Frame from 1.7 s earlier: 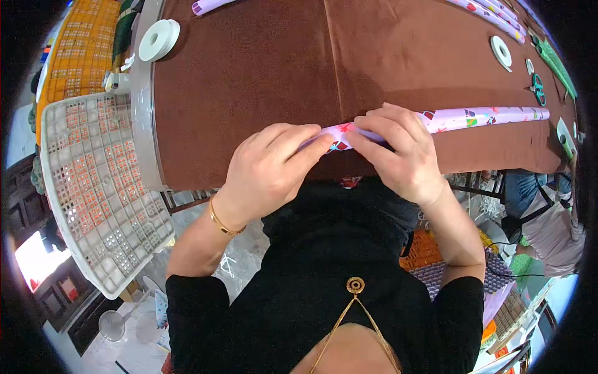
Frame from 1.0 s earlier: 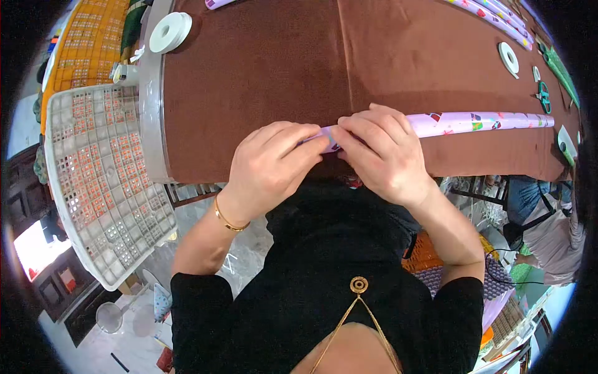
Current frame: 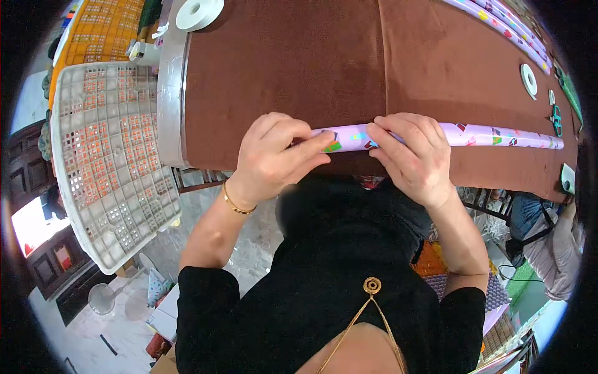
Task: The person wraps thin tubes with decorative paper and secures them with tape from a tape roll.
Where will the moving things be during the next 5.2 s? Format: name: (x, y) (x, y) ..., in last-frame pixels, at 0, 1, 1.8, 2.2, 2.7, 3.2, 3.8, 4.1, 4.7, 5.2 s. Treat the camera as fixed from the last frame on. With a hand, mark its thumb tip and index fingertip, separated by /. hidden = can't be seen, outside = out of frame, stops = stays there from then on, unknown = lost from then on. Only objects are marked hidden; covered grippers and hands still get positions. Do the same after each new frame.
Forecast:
purple patterned wrapping paper roll: (439, 134) (447, 133) (459, 136) (454, 136) (461, 137) (461, 135) (459, 135) (462, 136) (463, 137) (460, 142)
left hand: (321, 162)/(327, 136) (308, 152)/(314, 141) (306, 154)/(311, 146) (304, 153)/(308, 146) (393, 156)/(401, 132) (395, 144)/(391, 134) (395, 150)/(396, 138) (395, 144)/(400, 132) (390, 159)/(396, 132) (368, 153)/(379, 125)
right hand: (380, 153)/(373, 129) (336, 171)/(329, 128) (441, 156)/(480, 117) (339, 184)/(357, 124) (452, 146)/(462, 116) (437, 143)/(445, 118) (436, 145)/(444, 121) unknown

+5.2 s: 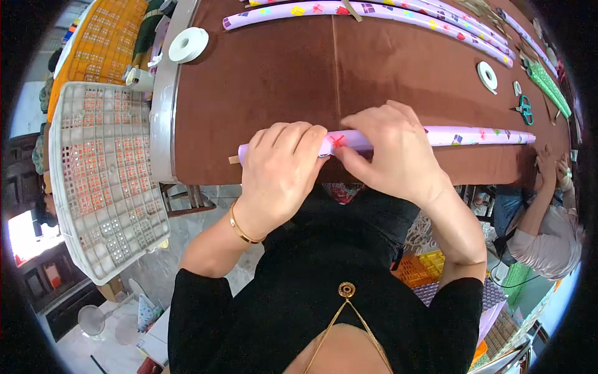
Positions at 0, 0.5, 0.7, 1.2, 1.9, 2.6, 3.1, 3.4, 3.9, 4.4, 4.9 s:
purple patterned wrapping paper roll: (400, 137) (399, 139) (398, 139) (398, 141) (410, 133) (388, 122) (411, 108) (408, 109) (408, 4) outside outside
left hand: (320, 158)/(323, 132) (319, 160)/(322, 135) (319, 161)/(320, 137) (323, 157)/(319, 129) (292, 153)/(310, 121) (299, 135)/(308, 111) (306, 128)/(296, 107) (298, 125)/(295, 99) (299, 0)/outside (409, 63)/(428, 34) (304, 25)/(311, 5)
right hand: (354, 148)/(353, 123) (360, 151)/(349, 131) (361, 150)/(350, 129) (368, 144)/(347, 118) (376, 145)/(375, 135) (415, 125)/(437, 94) (399, 132)/(407, 107) (478, 123)/(488, 106) (472, 42)/(481, 27) (471, 21)/(468, 9) (463, 27)/(469, 6)

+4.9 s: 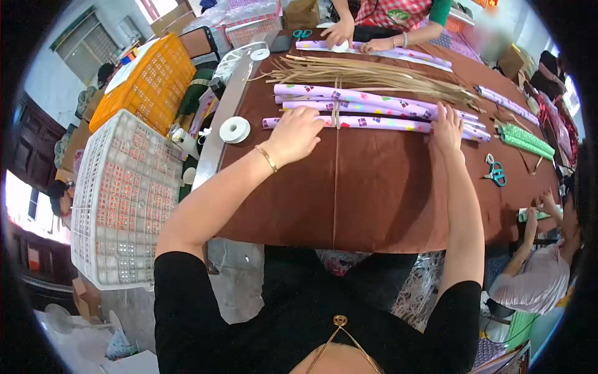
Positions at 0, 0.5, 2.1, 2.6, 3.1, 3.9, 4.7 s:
left hand: (316, 138)/(322, 124) (267, 78)/(268, 75) (350, 18)/(349, 18) (455, 204)/(449, 202) (455, 363)/(463, 337) outside outside
right hand: (434, 121)/(439, 101) (204, 246)/(198, 211) (219, 299)/(213, 294) (323, 201)/(325, 198) (483, 121)/(485, 118) (480, 115)/(477, 106) outside

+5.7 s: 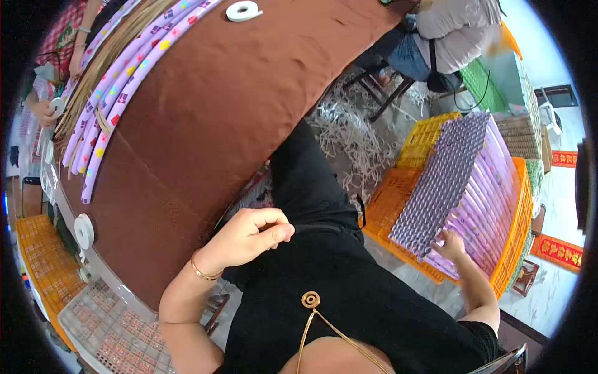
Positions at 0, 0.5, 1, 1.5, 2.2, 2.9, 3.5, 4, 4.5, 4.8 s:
purple wrapping paper roll with loose edge: hidden hidden hidden (426, 197) (135, 215) (194, 139) (194, 148) (170, 207) (171, 222) (160, 229)
small white tape roll: (243, 10) (243, 10) (243, 10) (243, 10) (243, 10) (243, 10) (243, 10) (256, 8) (131, 155) (123, 195)
left hand: (289, 228)/(285, 240) (280, 221)/(280, 233) (275, 218)/(276, 232) (408, 201)/(407, 177) (137, 219)/(142, 198) (176, 213)/(157, 194) (187, 204)/(165, 187) (194, 208)/(172, 195) (201, 220)/(173, 208) (187, 231)/(159, 224)
right hand: (435, 247)/(441, 238) (433, 234)/(435, 232) (417, 227)/(426, 222) (306, 104)/(315, 79) (176, 185)/(137, 178) (222, 145)/(202, 131) (243, 112)/(230, 97) (242, 9)/outside (117, 152)/(123, 155) (105, 186)/(119, 197)

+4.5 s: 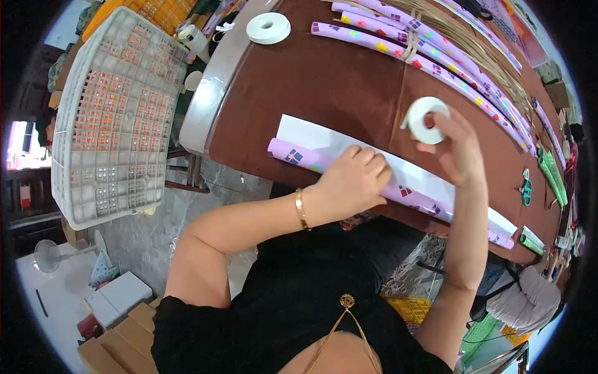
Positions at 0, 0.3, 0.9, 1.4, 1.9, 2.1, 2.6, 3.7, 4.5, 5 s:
purple wrapping paper roll with loose edge: (392, 190) (391, 185) (399, 178) (396, 186) (387, 183) stops
small white tape roll: (428, 120) (385, 110) (361, 119) (356, 109) (333, 127) (334, 129) (354, 139) (363, 130) (363, 131) (331, 102)
left hand: (379, 204)/(386, 175) (363, 192)/(363, 159) (347, 122)/(350, 109) (313, 158)/(304, 135) (294, 123)/(301, 117) (294, 124)/(292, 121) (286, 121)/(285, 118) (287, 113)/(280, 103) (319, 152)/(311, 129) (319, 152)/(308, 127)
right hand: (439, 111)/(426, 109) (397, 89)/(386, 108) (385, 105)/(360, 117) (372, 98)/(353, 110) (325, 139)/(334, 127) (323, 140)/(339, 130) (338, 140)/(351, 133) (352, 125)/(366, 126) (351, 123)/(366, 121) (315, 93)/(335, 93)

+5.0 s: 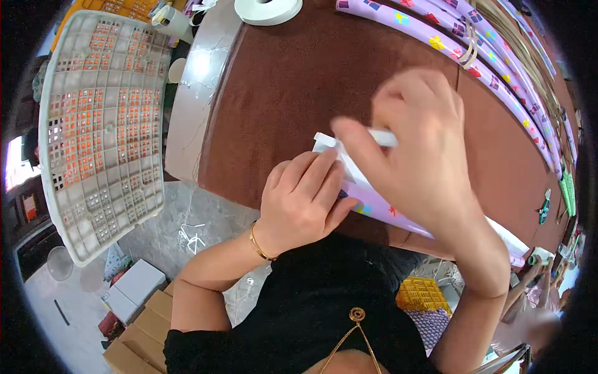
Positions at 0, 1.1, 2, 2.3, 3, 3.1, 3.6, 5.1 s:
small white tape roll: (376, 137) (298, 62) (388, 119) (388, 121) (389, 147) (393, 150) (401, 150) (383, 160)
left hand: (351, 198)/(337, 164) (349, 199)/(337, 166) (351, 195)/(335, 143) (317, 156)/(310, 123) (320, 149)/(332, 120) (329, 147)/(330, 120) (330, 171)/(354, 124) (378, 173)/(383, 151)
right hand: (355, 128)/(386, 130) (266, 66)/(295, 35) (407, 121)/(403, 125) (408, 127)/(403, 128) (378, 161)/(396, 149) (374, 165)/(401, 149) (386, 176)/(416, 155) (407, 169)/(390, 129)

